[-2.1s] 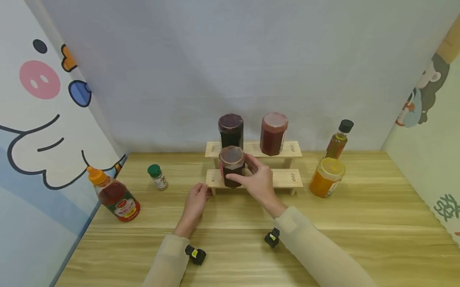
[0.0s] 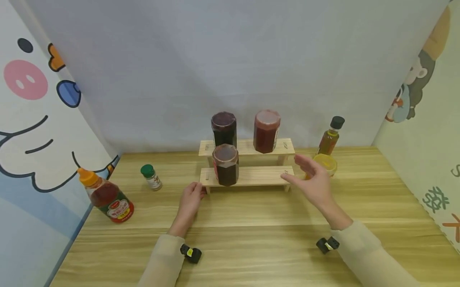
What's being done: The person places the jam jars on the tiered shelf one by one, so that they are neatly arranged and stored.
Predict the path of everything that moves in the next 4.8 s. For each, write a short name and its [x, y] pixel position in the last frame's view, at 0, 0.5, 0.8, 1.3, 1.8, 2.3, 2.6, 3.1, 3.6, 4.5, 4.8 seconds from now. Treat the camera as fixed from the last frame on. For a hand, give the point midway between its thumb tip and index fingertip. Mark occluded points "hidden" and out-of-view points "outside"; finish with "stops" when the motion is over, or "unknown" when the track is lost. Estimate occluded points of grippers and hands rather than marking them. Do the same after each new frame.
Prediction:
right hand: [283, 164] [302, 157] [311, 155] [318, 158] [315, 164] [311, 169] [309, 171] [309, 173] [309, 173] [310, 169] [308, 165]

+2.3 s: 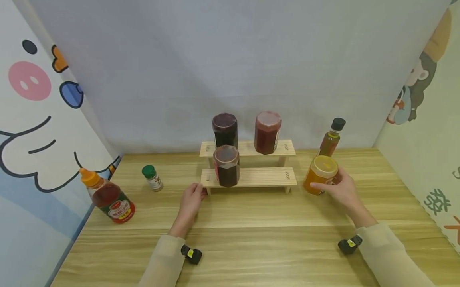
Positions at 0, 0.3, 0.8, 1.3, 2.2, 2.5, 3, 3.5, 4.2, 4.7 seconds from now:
orange jam jar with yellow lid: [321, 175] [320, 175] [320, 175] [321, 175] [323, 172] [321, 167] [311, 164] [293, 165] [276, 165] [272, 166]
right hand: [312, 171] [310, 172] [310, 174] [309, 174] [311, 170] [309, 166] [299, 163] [284, 163] [268, 164] [263, 163]

